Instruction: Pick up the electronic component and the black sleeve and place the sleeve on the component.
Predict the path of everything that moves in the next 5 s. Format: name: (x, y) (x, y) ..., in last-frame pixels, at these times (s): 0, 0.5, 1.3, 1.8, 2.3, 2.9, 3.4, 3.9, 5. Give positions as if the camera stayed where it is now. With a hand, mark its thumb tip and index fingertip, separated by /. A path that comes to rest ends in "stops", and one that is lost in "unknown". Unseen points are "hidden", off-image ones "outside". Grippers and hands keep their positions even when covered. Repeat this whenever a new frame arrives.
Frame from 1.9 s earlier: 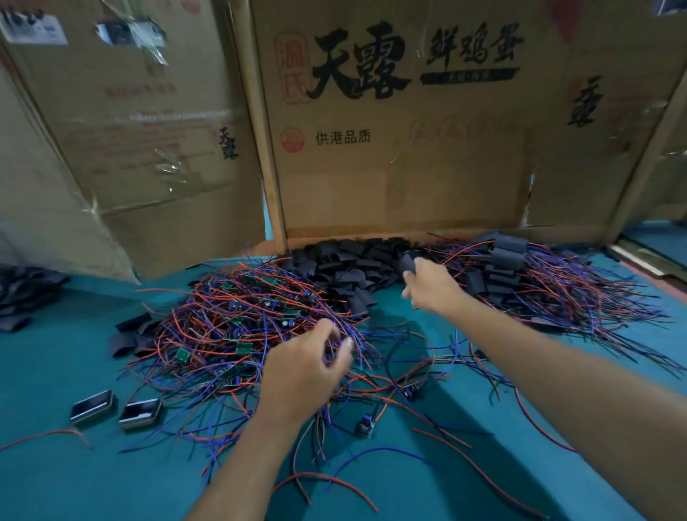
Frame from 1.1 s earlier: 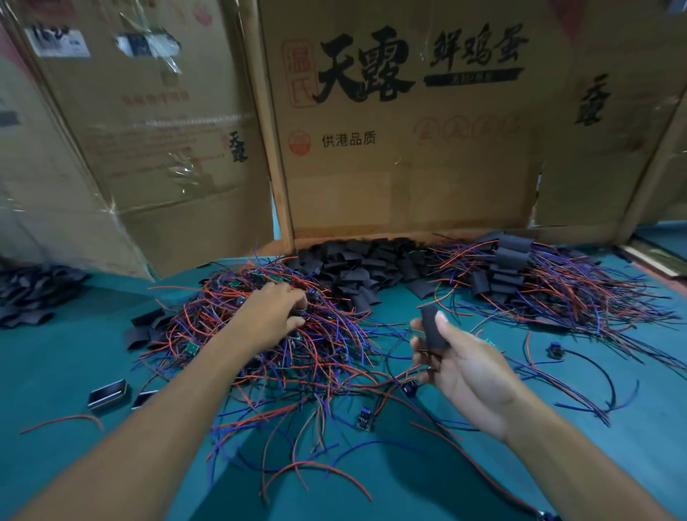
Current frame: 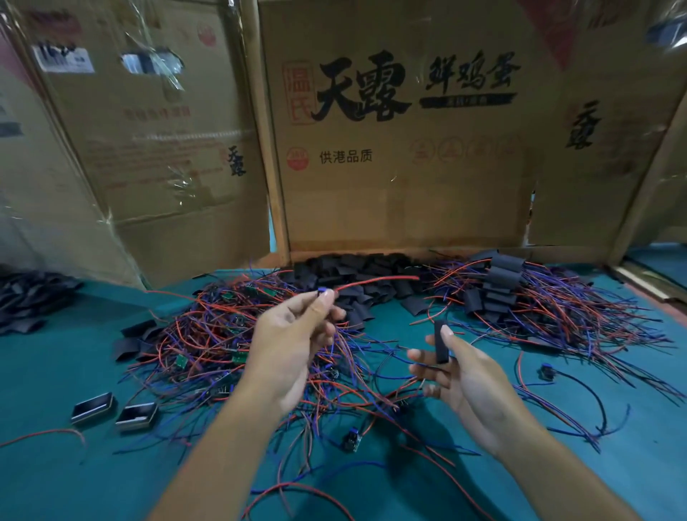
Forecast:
black sleeve: (441, 342) (438, 342) (354, 426) (353, 434) (358, 439) (350, 433) (377, 386) (402, 359) (409, 365)
small circuit board with wires: (323, 293) (277, 312) (247, 290) (287, 297) (278, 296) (268, 294) (324, 322) (370, 339) (389, 360)
left hand: (328, 295)/(336, 297) (280, 311)/(292, 305) (253, 292)/(264, 281) (293, 301)/(301, 281) (280, 300)/(291, 279) (275, 299)/(288, 283) (322, 318)/(344, 308) (377, 343)/(384, 337) (387, 368)/(380, 364)
right hand: (442, 329)/(425, 342) (424, 347)/(425, 339) (338, 443)/(354, 435) (338, 430)/(353, 441) (337, 427)/(356, 462) (335, 428)/(338, 424) (361, 399)/(367, 388) (389, 375)/(392, 360) (397, 377)/(394, 351)

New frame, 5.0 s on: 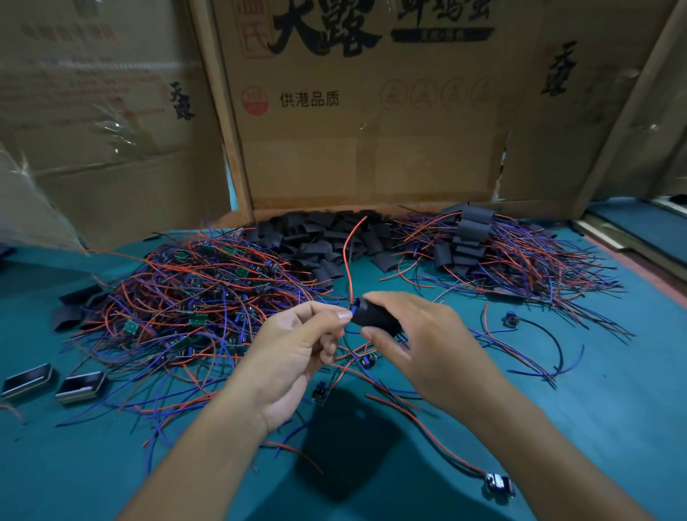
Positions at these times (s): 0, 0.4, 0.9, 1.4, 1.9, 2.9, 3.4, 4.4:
black sleeve: (377, 317) (375, 320) (368, 335) (427, 225) hidden hidden hidden hidden
small circuit board with wires: (355, 312) (354, 316) (355, 332) (421, 224) hidden hidden hidden hidden
black sleeve: hidden hidden hidden hidden (377, 233) (367, 333) (387, 320) (391, 312)
left hand: (352, 319)/(346, 316) (354, 320)/(358, 325) (351, 332)/(344, 332) (285, 290)/(282, 256) (300, 298)/(304, 288) (380, 365)/(370, 292) (275, 285)/(266, 275) (229, 253)/(239, 261)
right hand: (364, 330)/(361, 303) (364, 337)/(359, 304) (360, 346)/(353, 309) (423, 231)/(414, 226) (372, 251)/(385, 246) (363, 327)/(350, 333) (383, 312)/(375, 311) (375, 327)/(385, 303)

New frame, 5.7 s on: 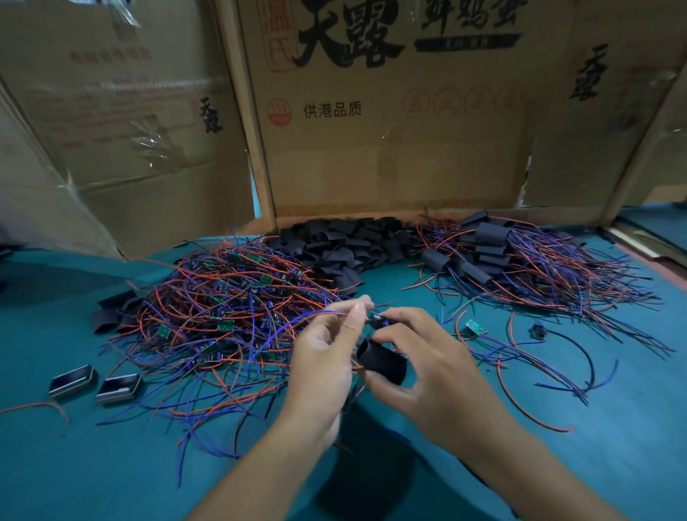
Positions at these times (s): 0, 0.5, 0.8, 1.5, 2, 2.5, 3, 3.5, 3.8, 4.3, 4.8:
black sleeve: (382, 361) (365, 379) (436, 307) (413, 345) (396, 359) (443, 320) (465, 294) (433, 321) (427, 328) (423, 325) (414, 332)
small circuit board with wires: (375, 319) (300, 375) hidden hidden hidden (371, 342) (378, 315) (394, 332) (395, 326) (399, 324) (406, 331)
left hand: (358, 308)/(368, 306) (288, 276)/(300, 296) (369, 328)/(377, 334) (378, 347)/(382, 355) (391, 339)/(389, 318) (375, 357)/(361, 339) (387, 330)/(383, 312) (403, 344)/(396, 327) (403, 340)/(395, 326) (395, 328)/(398, 325) (394, 327)/(405, 336)
right hand: (369, 374)/(375, 345) (345, 401)/(349, 369) (425, 324)/(423, 293) (411, 363)/(393, 334) (380, 371)/(381, 344) (421, 331)/(426, 311) (447, 310)/(447, 280) (418, 342)/(413, 305) (411, 351)/(405, 314) (405, 343)/(403, 307) (405, 338)/(397, 328)

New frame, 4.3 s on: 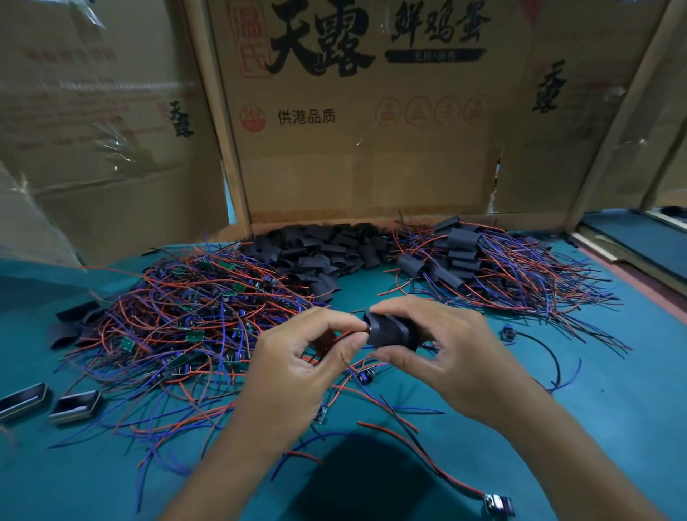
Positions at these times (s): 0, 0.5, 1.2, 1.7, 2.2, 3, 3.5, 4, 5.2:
black sleeve: hidden hidden hidden (370, 243) (378, 323) (389, 336) (389, 310) (363, 326) (363, 334)
small circuit board with wires: hidden hidden hidden hidden hidden hidden (346, 248) (356, 344) (350, 365)
left hand: (363, 335)/(367, 332) (363, 334)/(375, 342) (269, 321)/(258, 344) (275, 323)/(265, 346) (280, 322)/(271, 339) (263, 271)/(253, 265) (312, 264)/(303, 284) (341, 340)/(336, 348) (362, 369)/(363, 367)
right hand: (375, 350)/(373, 313) (375, 345)/(369, 334) (398, 253)/(407, 244) (369, 251)/(381, 256) (371, 320)/(361, 333) (372, 341)/(378, 311) (375, 324)/(372, 298) (363, 332)/(348, 324) (354, 341)/(340, 328)

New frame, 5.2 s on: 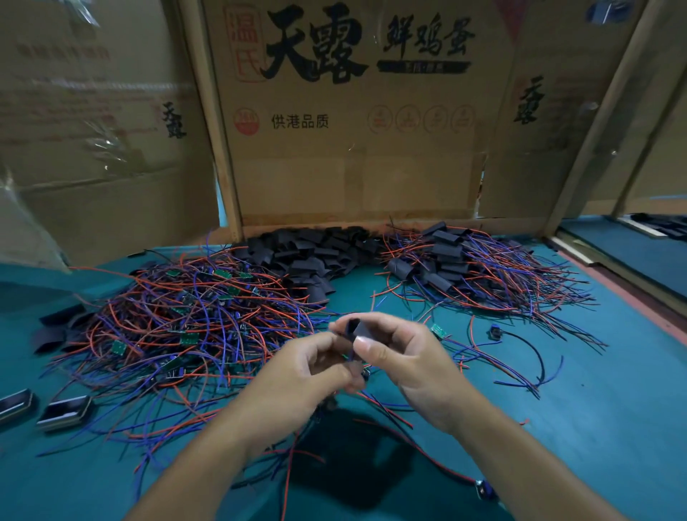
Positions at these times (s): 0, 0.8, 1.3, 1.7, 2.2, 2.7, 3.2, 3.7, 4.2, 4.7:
black sleeve: (362, 333) (412, 309) (389, 337) (358, 362) (383, 360) (366, 364) (367, 361) (384, 337) hidden hidden
small circuit board with wires: (350, 363) hidden hidden hidden (321, 376) (341, 366) (349, 362) (377, 335) hidden hidden
left hand: (361, 367)/(362, 365) (332, 334)/(341, 356) (341, 344)/(347, 359) (340, 348)/(333, 352) (333, 381)/(325, 379) (337, 373)/(342, 361) (338, 366)/(350, 363) (322, 338)/(329, 331) (276, 327)/(266, 313) (252, 322)/(250, 323)
right hand: (354, 340)/(340, 328) (395, 319)/(393, 294) (378, 357)/(370, 321) (343, 374)/(344, 351) (366, 371)/(370, 346) (351, 379)/(346, 350) (350, 376)/(347, 349) (372, 344)/(371, 339) (414, 207)/(431, 192) (316, 290)/(333, 294)

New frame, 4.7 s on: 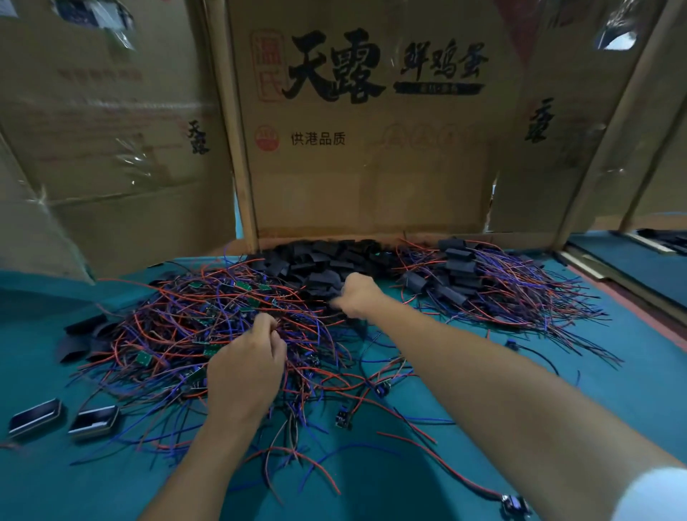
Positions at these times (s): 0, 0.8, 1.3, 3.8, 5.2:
black sleeve: (337, 300) (443, 341) (436, 348) (393, 380) (389, 374)
small circuit board with wires: hidden (312, 355) (338, 364) (291, 299) (370, 368)
left hand: (275, 334)/(272, 335) (324, 349)/(312, 349) (345, 365)/(338, 365) (295, 306)/(296, 291) (372, 368)/(366, 371)
right hand: (333, 303)/(350, 307) (420, 331)/(422, 347) (434, 327)/(425, 344) (380, 399)/(381, 373) (372, 387)/(374, 361)

